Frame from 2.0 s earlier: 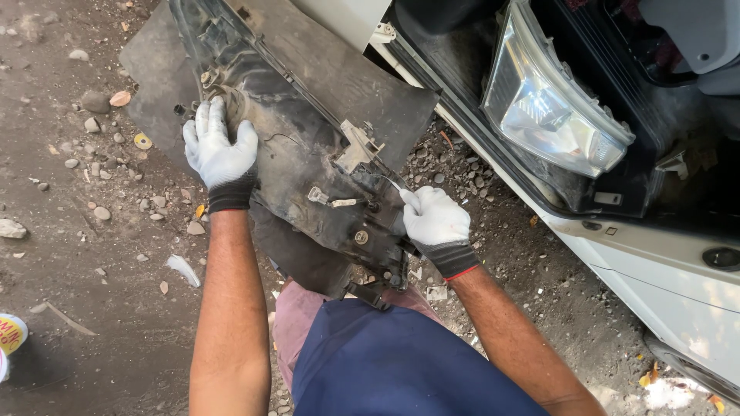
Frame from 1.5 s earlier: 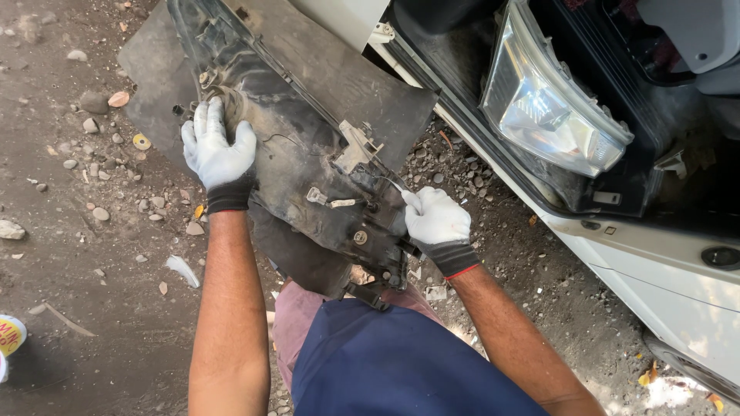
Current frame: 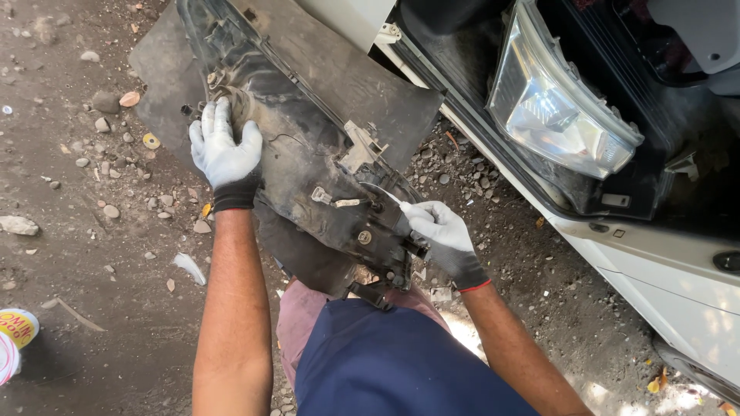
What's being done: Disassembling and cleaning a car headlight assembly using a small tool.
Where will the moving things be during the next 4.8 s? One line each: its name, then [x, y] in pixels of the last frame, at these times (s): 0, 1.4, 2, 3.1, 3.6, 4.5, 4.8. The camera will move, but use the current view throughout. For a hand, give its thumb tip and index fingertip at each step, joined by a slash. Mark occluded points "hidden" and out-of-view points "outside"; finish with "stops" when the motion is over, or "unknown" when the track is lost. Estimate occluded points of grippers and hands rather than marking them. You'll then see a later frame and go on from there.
black headlight housing: [298, 156] [294, 149] [273, 145] [293, 155] [302, 147] stops
small white glue bottle with thin nozzle: [410, 210] [383, 122] [300, 78] [422, 89] [373, 116] [359, 119] [359, 119]
left hand: [253, 128]/[222, 102] [263, 130]/[191, 105] [266, 134]/[178, 121] [257, 149]/[186, 118] [261, 138]/[191, 109] [260, 129]/[186, 103] [263, 129]/[187, 101]
right hand: [413, 219]/[411, 212] [378, 134]/[376, 124] [291, 81]/[292, 77] [432, 94]/[426, 87] [371, 121]/[371, 109] [373, 155]/[377, 147] [374, 155]/[375, 147]

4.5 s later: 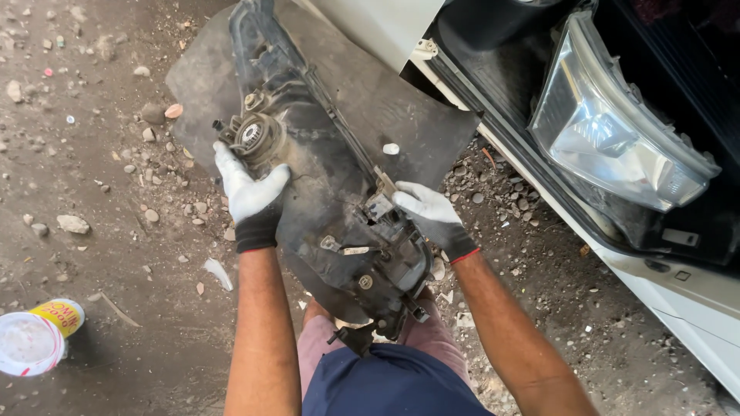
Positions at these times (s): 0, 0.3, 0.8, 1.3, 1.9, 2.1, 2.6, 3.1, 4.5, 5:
black headlight housing: [324, 185] [322, 186] [312, 184] [310, 181] [307, 184] [306, 185] [308, 185] [302, 182] [302, 182] [296, 183]
left hand: [284, 169]/[215, 141] [287, 168]/[217, 140] [286, 161]/[212, 136] [294, 155]/[219, 129] [326, 193]/[303, 155] [326, 193]/[301, 148] [329, 192]/[305, 149] [357, 204]/[299, 138] stops
right hand: [395, 196]/[401, 184] [397, 196]/[398, 185] [396, 208]/[407, 196] [386, 209]/[405, 197] [380, 210]/[397, 195] [381, 209]/[395, 193] [381, 213]/[402, 197] [378, 214]/[402, 198] [376, 212]/[399, 190] [381, 206]/[404, 182]

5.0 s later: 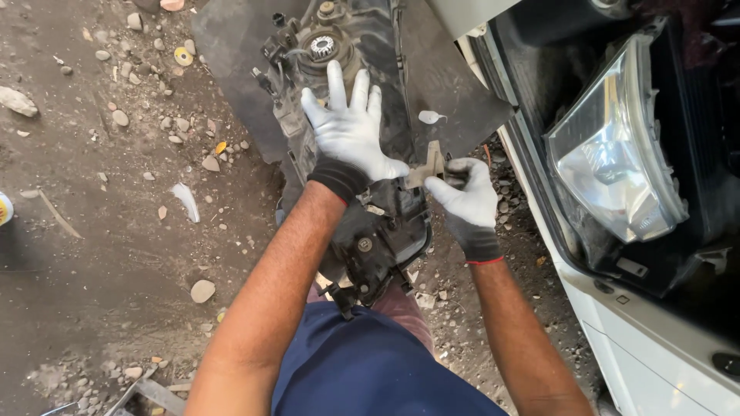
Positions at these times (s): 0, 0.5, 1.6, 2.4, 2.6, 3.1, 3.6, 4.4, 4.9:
black headlight housing: [353, 133] [349, 133] [357, 131] [363, 124] [359, 120] [362, 125] [358, 119] [367, 154] [360, 157]
small white glue bottle with thin nozzle: [429, 117] [429, 117] [429, 117] [429, 117] [429, 117] [429, 117] [424, 113] [423, 263] [431, 240]
beige plastic mounting bracket: [428, 168] [426, 172] [410, 167] [396, 166] [397, 166] [412, 166] [416, 170] [437, 173] [437, 169]
left hand: [408, 176]/[370, 81] [368, 137]/[373, 86] [394, 179]/[364, 79] [392, 175]/[356, 79] [390, 183]/[355, 80] [391, 185]/[356, 79] [391, 189]/[360, 79] [413, 184]/[386, 83] [412, 185]/[386, 81]
right hand: [429, 182]/[453, 164] [422, 183]/[422, 170] [421, 172]/[422, 154] [396, 181]/[391, 172] [397, 181]/[399, 170] [429, 179]/[432, 159] [418, 123]/[423, 107] [413, 268]/[418, 262] [425, 246]/[447, 233]

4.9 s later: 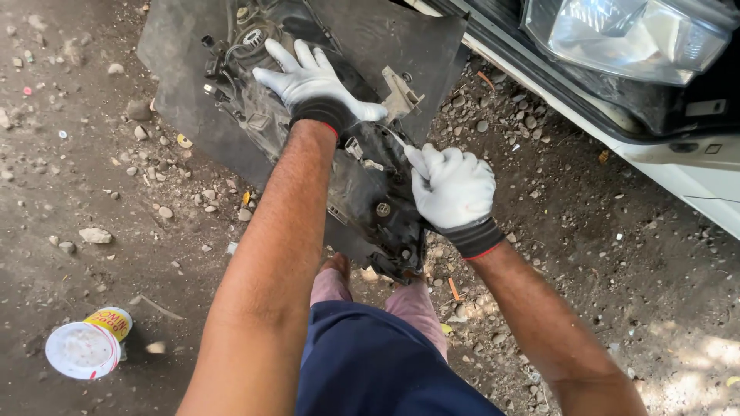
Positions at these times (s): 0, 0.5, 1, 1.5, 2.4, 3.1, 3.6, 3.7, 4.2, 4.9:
black headlight housing: [324, 121] [323, 123] [323, 121] [324, 122] [321, 114] [314, 113] [307, 98] stops
small white glue bottle with thin nozzle: [415, 158] [404, 152] [410, 153] [427, 160] [430, 154] [443, 116] [379, 87] [371, 82] [366, 78] [371, 86]
beige plastic mounting bracket: [399, 96] [402, 97] [399, 98] [394, 102] [382, 107] [391, 125] [400, 134] [402, 134] [407, 138] [411, 140]
left hand: [381, 122]/[312, 43] [382, 123]/[312, 46] [381, 124]/[313, 46] [379, 125]/[311, 47] [374, 125]/[305, 50] [371, 131]/[302, 63] stops
right hand: [417, 169]/[430, 146] [405, 157]/[425, 154] [410, 162]/[429, 158] [426, 161]/[443, 165] [430, 164]/[445, 166] [450, 133]/[449, 120] [390, 108]/[411, 101] [383, 106]/[404, 96] [382, 106]/[401, 95] [390, 117]/[401, 99]

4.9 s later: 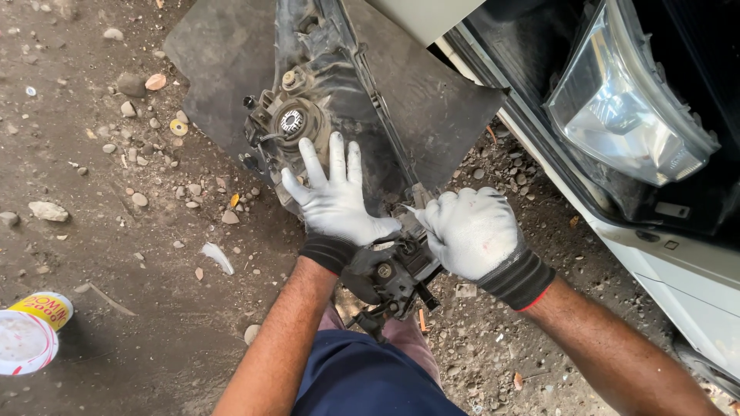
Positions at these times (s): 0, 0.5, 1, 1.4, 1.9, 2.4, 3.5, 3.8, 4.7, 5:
black headlight housing: [343, 177] [344, 176] [343, 177] [344, 179] [352, 185] [363, 186] [370, 208] [363, 202] [370, 210] [369, 213]
small white glue bottle with thin nozzle: [423, 216] [422, 215] [421, 213] [476, 200] [479, 254] [447, 227] [410, 141] [414, 138] [423, 151] [408, 150]
beige plastic mounting bracket: [416, 202] [415, 200] [414, 201] [410, 208] [373, 205] [433, 171] [413, 173] [407, 179] [424, 198] [405, 198]
left hand: [399, 230]/[346, 141] [400, 227]/[347, 140] [398, 229]/[347, 141] [399, 229]/[346, 143] [382, 235]/[335, 149] [382, 222]/[340, 147] [392, 244]/[358, 178] [386, 236]/[345, 174] [389, 242]/[357, 184] [390, 240]/[360, 182]
right hand: [426, 230]/[439, 216] [428, 232]/[438, 212] [429, 231]/[441, 211] [481, 219]/[477, 199] [473, 262]/[477, 254] [451, 236]/[450, 228] [422, 159]/[418, 148] [425, 149]/[417, 139] [439, 168]/[434, 154] [422, 167]/[416, 152]

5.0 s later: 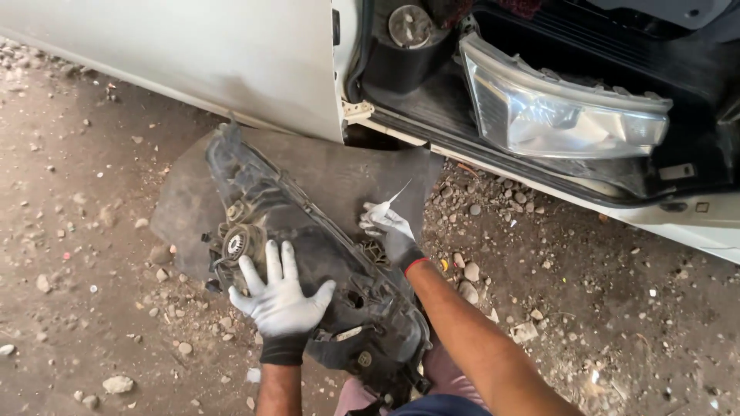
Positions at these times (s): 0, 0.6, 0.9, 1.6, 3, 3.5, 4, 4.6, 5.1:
black headlight housing: [301, 266] [278, 274] [295, 285] [272, 259] hidden hidden hidden [262, 208] [240, 227]
small white glue bottle with thin nozzle: [382, 209] [329, 206] [324, 215] [298, 194] [433, 84] [421, 82] stops
beige plastic mounting bracket: [372, 250] [349, 253] hidden hidden hidden hidden hidden [475, 234] [315, 186]
left hand: [331, 286]/[283, 242] [289, 274]/[228, 258] [257, 290]/[227, 278] [233, 286]/[225, 283] unknown
right hand: [374, 217]/[368, 207] [328, 217]/[321, 212] [322, 228]/[314, 223] [304, 211]/[297, 205] [431, 97]/[434, 91] [450, 236]/[456, 238] [476, 207]/[485, 195] [482, 234]/[481, 230] [331, 182]/[328, 181]

